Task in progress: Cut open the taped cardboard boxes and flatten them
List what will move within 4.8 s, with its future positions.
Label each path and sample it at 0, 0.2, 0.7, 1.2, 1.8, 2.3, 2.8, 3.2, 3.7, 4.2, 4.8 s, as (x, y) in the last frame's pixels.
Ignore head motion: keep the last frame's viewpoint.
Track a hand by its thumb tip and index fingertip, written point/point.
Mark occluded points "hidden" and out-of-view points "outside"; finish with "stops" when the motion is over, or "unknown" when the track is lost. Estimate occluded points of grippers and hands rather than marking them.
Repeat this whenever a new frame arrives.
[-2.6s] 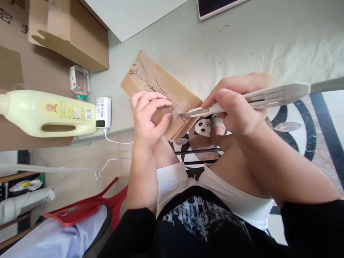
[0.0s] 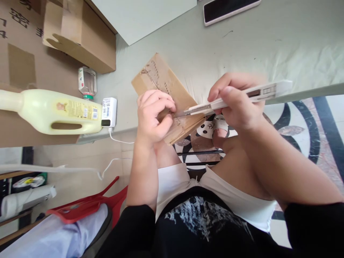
white utility knife: (236, 98) (229, 102) (223, 93) (221, 93) (224, 93) (225, 95) (227, 92) (232, 90) (226, 94) (226, 94) (229, 91)
left hand: (168, 116)/(172, 116) (166, 115)/(173, 117) (166, 114)/(168, 118) (168, 113)/(164, 117) (169, 109)/(168, 113) (170, 110)/(167, 114) (169, 110)/(166, 114) (167, 107)/(168, 113) (162, 108)/(167, 113) stops
right hand: (215, 89)/(210, 104) (204, 94)/(205, 111) (208, 92)/(201, 105) (208, 88)/(201, 102) (202, 88)/(203, 103) (201, 96)/(204, 107) (210, 94)/(206, 105) (215, 90)/(208, 100) (209, 96)/(204, 104) (208, 97)/(203, 105) (212, 91)/(207, 101)

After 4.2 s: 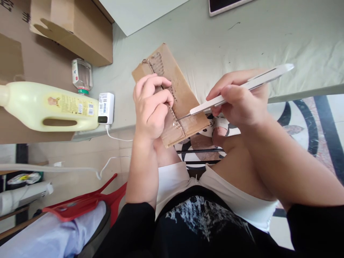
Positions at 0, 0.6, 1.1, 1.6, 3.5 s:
small taped cardboard box: (172, 93) (172, 93) (172, 94) (172, 93) (158, 90)
white utility knife: (238, 90) (242, 87) (239, 90) (238, 94) (208, 73)
right hand: (216, 93)/(210, 102) (220, 87)/(215, 97) (219, 93)/(212, 102) (217, 97)/(211, 107) (189, 109)/(175, 84)

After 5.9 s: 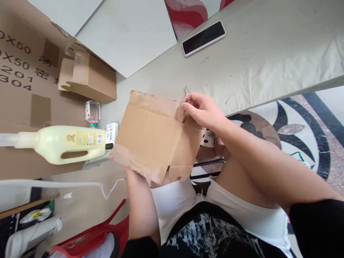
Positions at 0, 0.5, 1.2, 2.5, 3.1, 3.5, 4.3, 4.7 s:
small taped cardboard box: (157, 138) (145, 117) (155, 93) outside outside stops
cardboard box with tabbed flaps: (90, 77) (90, 77) (90, 77) (90, 77) (90, 77) (90, 77) (134, 104) (139, 121)
right hand: (182, 106)/(184, 109) (179, 100)/(177, 100) (180, 97)/(189, 104) outside outside (135, 70)/(135, 68) (129, 113)/(122, 120) (162, 123)/(144, 111)

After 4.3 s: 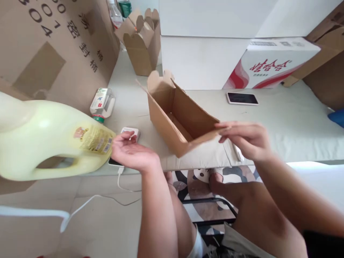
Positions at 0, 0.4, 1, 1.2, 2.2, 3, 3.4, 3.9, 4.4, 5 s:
cardboard box with tabbed flaps: (180, 118) (179, 137) (202, 134) (201, 131) (187, 112) (195, 131) (194, 131) (197, 129) (202, 129) (200, 129)
left hand: (111, 145)/(128, 138) (156, 119)/(165, 113) unknown
right hand: (224, 134)/(214, 138) (239, 154)/(241, 138) (263, 149)/(255, 130) (255, 146)/(262, 122) (246, 153)/(224, 142) (257, 149)/(242, 142) (249, 148)/(242, 143) (254, 146)/(241, 140) stops

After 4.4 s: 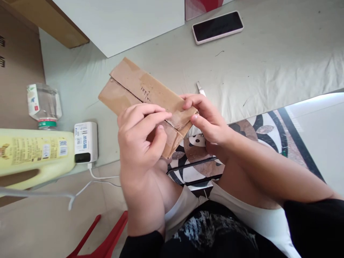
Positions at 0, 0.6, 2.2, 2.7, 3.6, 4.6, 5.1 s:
white utility knife: (201, 90) (201, 90) (219, 162) (204, 169) (238, 175) (201, 87) (201, 87)
left hand: (160, 123)/(175, 120) (158, 128)/(173, 120) (140, 126)/(154, 116) (140, 125)/(156, 116) (141, 124)/(154, 112) (154, 136)/(170, 125) (158, 140)/(171, 132)
right hand: (190, 117)/(182, 110) (190, 118)/(182, 111) (190, 155)/(190, 149) (186, 147)/(180, 152) (204, 150)/(206, 160) (194, 105)/(189, 95) (194, 105)/(190, 95)

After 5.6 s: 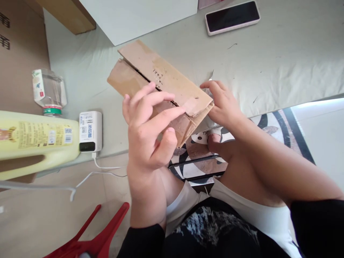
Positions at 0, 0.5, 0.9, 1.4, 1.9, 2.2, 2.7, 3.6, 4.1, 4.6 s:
cardboard box with tabbed flaps: (162, 90) (161, 89) (160, 87) (165, 85) (162, 83) (162, 82) (161, 81) (161, 79) (160, 86) hidden
left hand: (173, 127)/(188, 115) (171, 125)/(182, 114) (172, 125)/(185, 113) (171, 126)/(180, 118) (178, 127)/(185, 119) (183, 124)/(181, 123) (181, 127)/(191, 99) (185, 128)/(200, 103) (183, 123)/(184, 125) unknown
right hand: (202, 99)/(199, 89) (204, 121)/(196, 92) (204, 101)/(194, 88) (194, 103)/(191, 88) (197, 96)/(188, 87) (197, 98)/(188, 89) (194, 102)/(187, 92) (193, 103)/(188, 93) (201, 115)/(182, 96) (187, 100)/(183, 97)

